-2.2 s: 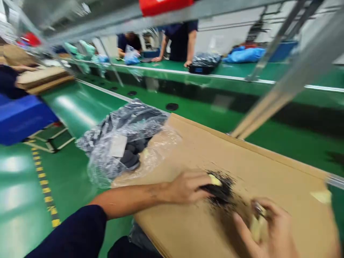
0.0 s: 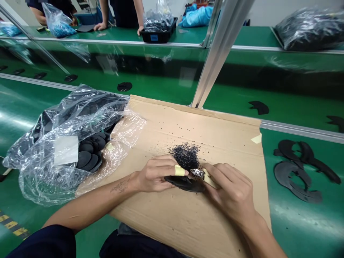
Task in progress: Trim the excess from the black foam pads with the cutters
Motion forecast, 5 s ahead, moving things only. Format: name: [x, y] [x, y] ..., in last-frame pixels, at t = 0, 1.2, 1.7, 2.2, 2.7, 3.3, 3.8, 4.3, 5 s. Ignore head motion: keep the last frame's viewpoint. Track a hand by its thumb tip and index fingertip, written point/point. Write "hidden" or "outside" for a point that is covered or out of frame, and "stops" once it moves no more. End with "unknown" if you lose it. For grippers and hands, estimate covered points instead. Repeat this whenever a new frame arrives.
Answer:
cutters with yellow handles: [203, 176] [207, 184] [208, 180] [209, 176] [194, 177] [227, 181] [213, 171] [221, 176] [222, 178]
round black foam pad: [185, 183] [188, 171] [181, 118] [174, 95] [160, 93] stops
curved black foam piece: [259, 108] [259, 108] [259, 108] [259, 108] [251, 109] [199, 148] [193, 155] [197, 159] [201, 177]
oval black foam pad: hidden hidden hidden hidden hidden hidden [114, 118] [132, 130] [187, 166]
left hand: [183, 181]/[191, 174] [179, 185]/[194, 164] [177, 114]/[181, 113] [184, 94]/[180, 89] [259, 117]/[257, 116] [215, 150]/[205, 150] [113, 128]/[116, 127] [124, 128]/[128, 131] [182, 164]/[193, 155]
right hand: [203, 171]/[200, 167] [211, 175]/[201, 173] unknown

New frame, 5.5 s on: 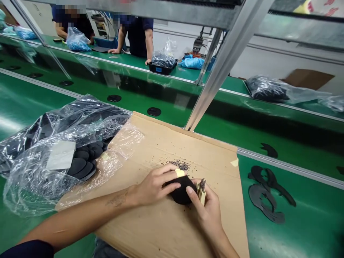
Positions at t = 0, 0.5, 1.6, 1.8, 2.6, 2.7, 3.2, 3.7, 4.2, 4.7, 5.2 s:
cutters with yellow handles: [202, 192] [202, 194] [194, 199] [196, 203] [195, 205] [195, 202] [194, 202] [197, 202] [199, 203] [194, 205] [196, 204]
curved black foam piece: [184, 193] [182, 192] [178, 193] [180, 195] [182, 194] [181, 190] [178, 192] [178, 191] [180, 191] [173, 208] [178, 192]
oval black foam pad: [177, 186] [176, 184] [173, 191] [176, 193] [178, 192] [178, 188] [175, 191] [173, 189] [176, 188] [166, 204] [174, 190]
left hand: [178, 184]/[188, 173] [179, 182]/[187, 173] [180, 192]/[185, 187] [179, 192]/[184, 187] [178, 194]/[185, 189] [179, 192]/[185, 184] [180, 193]/[184, 187] [184, 200]/[184, 183] [177, 186]/[186, 186] [181, 202]/[178, 202] [177, 186]/[183, 190]
right hand: [188, 184]/[187, 185] [187, 186]/[187, 186] [186, 192]/[183, 192] [187, 192]/[184, 191] [185, 196]/[183, 193] [185, 193]/[182, 191] [185, 193]/[183, 192] [185, 193]/[184, 193] [188, 195]/[185, 196] [179, 199]/[180, 201] [185, 194]/[184, 194]

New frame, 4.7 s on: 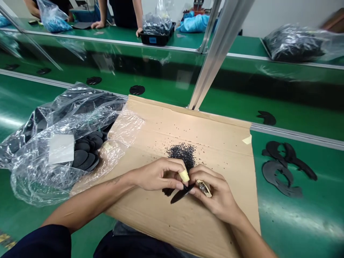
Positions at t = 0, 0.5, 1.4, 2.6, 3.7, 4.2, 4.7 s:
cutters with yellow handles: [204, 188] [207, 187] [202, 172] [199, 174] [201, 175] [188, 188] [202, 169]
curved black foam piece: [182, 193] [183, 176] [180, 167] [181, 170] [180, 159] [184, 167] [190, 171]
oval black foam pad: [173, 189] [179, 174] [178, 166] [179, 169] [177, 158] [182, 166] [187, 169]
left hand: [189, 187]/[187, 187] [184, 171]/[191, 174] [185, 168]/[189, 161] [184, 170]/[188, 166] [179, 155]/[179, 150] [173, 160]/[187, 157] [175, 162]/[191, 161]
right hand: [188, 183]/[188, 186] [194, 177]/[193, 178] [197, 169]/[195, 156] [198, 173]/[193, 165] [196, 174]/[193, 166] [190, 182]/[185, 175] [202, 169]/[199, 160]

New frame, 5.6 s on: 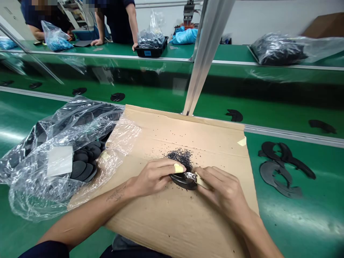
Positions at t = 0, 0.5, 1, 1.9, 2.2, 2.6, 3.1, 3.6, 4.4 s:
cutters with yellow handles: [196, 178] [198, 170] [195, 186] [193, 181] [185, 185] [183, 183] [221, 178] [208, 178] [211, 174]
curved black foam piece: [184, 181] [184, 171] [182, 170] [163, 108] [160, 106] [156, 104] stops
oval black foam pad: [182, 179] [182, 170] [180, 170] [163, 108] [160, 106] [156, 104] stops
curved black foam piece: [234, 115] [234, 115] [234, 115] [234, 115] [234, 115] [232, 118] [213, 135] [191, 170] [193, 162]
left hand: [172, 170]/[186, 170] [174, 174]/[186, 166] [175, 162]/[185, 167] [170, 101]/[167, 100] [178, 109]/[175, 112] [233, 121]/[226, 126] [208, 130]/[209, 130] [164, 129]/[165, 125] [156, 106]/[152, 104]
right hand: [198, 177]/[193, 172] [202, 169]/[197, 164] [197, 180]/[189, 173] [196, 180]/[193, 174] [187, 186]/[189, 179] [185, 185]/[187, 179] [219, 173]/[216, 165] [202, 171]/[199, 170] [210, 168]/[202, 167]

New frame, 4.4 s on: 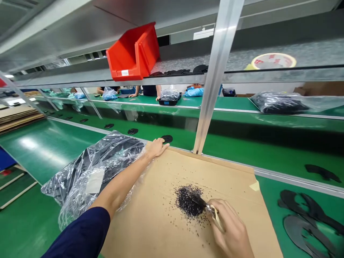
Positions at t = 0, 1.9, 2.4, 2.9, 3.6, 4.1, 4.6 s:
cutters with yellow handles: [214, 216] [210, 225] [211, 228] [214, 232] [207, 216] [206, 220] [206, 230]
curved black foam piece: [198, 201] [198, 216] [196, 223] [192, 231] [191, 221] [189, 220] [189, 215]
oval black foam pad: hidden hidden hidden [185, 218] [185, 213] [184, 212] [183, 210]
right hand: [213, 210]/[206, 206] [191, 220]/[198, 213] unknown

